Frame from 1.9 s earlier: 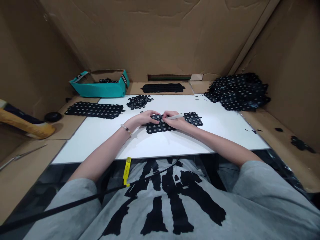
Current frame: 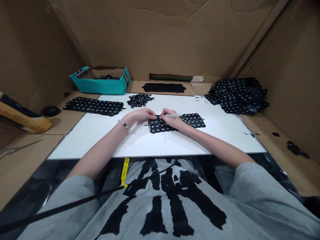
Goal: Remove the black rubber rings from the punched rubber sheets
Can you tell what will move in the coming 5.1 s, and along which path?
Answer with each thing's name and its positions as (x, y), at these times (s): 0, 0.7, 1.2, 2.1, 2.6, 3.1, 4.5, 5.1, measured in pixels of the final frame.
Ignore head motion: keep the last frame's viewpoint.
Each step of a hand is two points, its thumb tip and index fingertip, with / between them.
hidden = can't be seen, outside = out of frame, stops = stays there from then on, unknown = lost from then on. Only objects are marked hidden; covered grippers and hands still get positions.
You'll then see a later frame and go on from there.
white pen-like tool: (171, 115) (175, 113) (172, 117) (173, 115) (178, 110) (173, 113) (176, 113) (173, 116)

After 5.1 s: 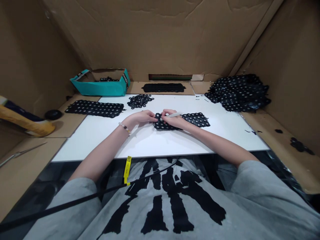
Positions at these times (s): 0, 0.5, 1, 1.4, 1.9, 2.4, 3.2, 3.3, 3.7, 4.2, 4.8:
black punched rubber sheet: (182, 121) (182, 121) (182, 120) (182, 120) (179, 122) (178, 122) (178, 120) (178, 120) (176, 121) stops
white pen-like tool: (173, 115) (176, 113) (174, 114) (172, 116) (178, 110) (178, 111) (173, 114) (173, 114) (179, 109) (179, 109) (174, 115)
left hand: (159, 123)/(152, 121) (159, 123)/(153, 122) (158, 123)/(153, 123) (159, 123)/(153, 122) (162, 124)/(157, 122) (161, 122)/(158, 120) stops
right hand: (162, 118)/(163, 119) (164, 114)/(165, 115) (163, 117)/(164, 118) (162, 118)/(163, 120) (164, 112)/(166, 113) (164, 115)/(167, 116) (164, 115)/(166, 117) (163, 115)/(165, 117) (165, 112)/(168, 113) (164, 111)/(167, 113) (165, 116)/(167, 118)

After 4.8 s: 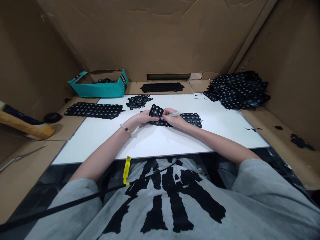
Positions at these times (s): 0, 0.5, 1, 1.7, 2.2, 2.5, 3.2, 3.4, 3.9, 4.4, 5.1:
black punched rubber sheet: (174, 119) (172, 120) (171, 121) (170, 120) (169, 119) (164, 116) (171, 112) (170, 114) (168, 116) stops
white pen-like tool: (173, 115) (177, 110) (179, 108) (176, 112) (173, 114) (180, 107) (186, 102) (185, 102) (182, 106) (182, 107) (178, 111)
left hand: (160, 121)/(158, 119) (159, 121)/(158, 117) (160, 122)/(159, 118) (161, 120)/(158, 118) (160, 121)/(160, 118) (156, 108)/(156, 109) (166, 118)/(162, 118) (163, 107)/(164, 111) stops
right hand: (164, 116)/(166, 118) (164, 112)/(167, 113) (164, 111)/(167, 112) (164, 114)/(166, 116) (163, 114)/(165, 117) (164, 110)/(169, 111) (172, 95)/(175, 99) (169, 98)/(173, 101) (165, 105)/(169, 108) (166, 105)/(169, 109) (166, 108)/(168, 111)

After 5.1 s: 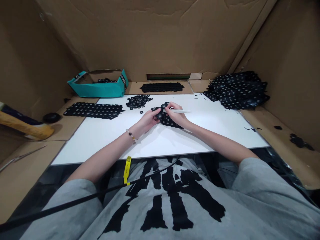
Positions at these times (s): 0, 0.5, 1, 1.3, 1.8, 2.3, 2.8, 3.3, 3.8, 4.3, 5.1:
left hand: (162, 109)/(162, 110) (164, 111)/(161, 112) (163, 111)/(160, 113) (162, 111)/(158, 113) (161, 111)/(158, 113) (166, 115)/(163, 114) (162, 112)/(160, 111) (162, 113)/(160, 112) (165, 115)/(163, 112) (163, 112)/(160, 112) (162, 113)/(159, 112)

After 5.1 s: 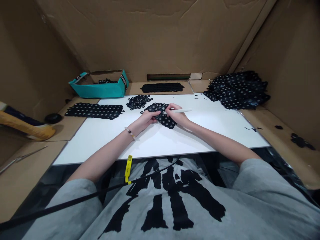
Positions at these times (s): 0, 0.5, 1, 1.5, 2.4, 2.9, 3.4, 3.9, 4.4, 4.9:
white pen-like tool: (178, 111) (180, 107) (182, 105) (180, 108) (179, 110) (176, 112) (179, 108) (181, 106) (176, 112) (181, 106)

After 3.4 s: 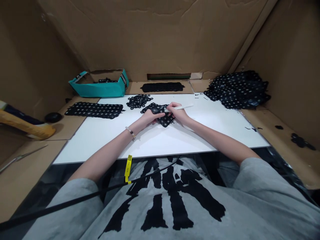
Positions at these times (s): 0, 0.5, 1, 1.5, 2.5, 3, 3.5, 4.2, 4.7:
black punched rubber sheet: (159, 112) (159, 111) (157, 111) (158, 111) (157, 110) (154, 110) (152, 107) stops
white pen-like tool: (179, 108) (181, 106) (176, 112) (181, 106) (178, 110) (175, 113) (180, 107) stops
left hand: (166, 115)/(160, 116) (163, 112)/(158, 113) (163, 114)/(158, 115) (164, 112)/(161, 110) (162, 115)/(159, 113) (162, 113)/(157, 115) (157, 106)/(155, 108) (161, 107)/(160, 110) (162, 109)/(160, 112)

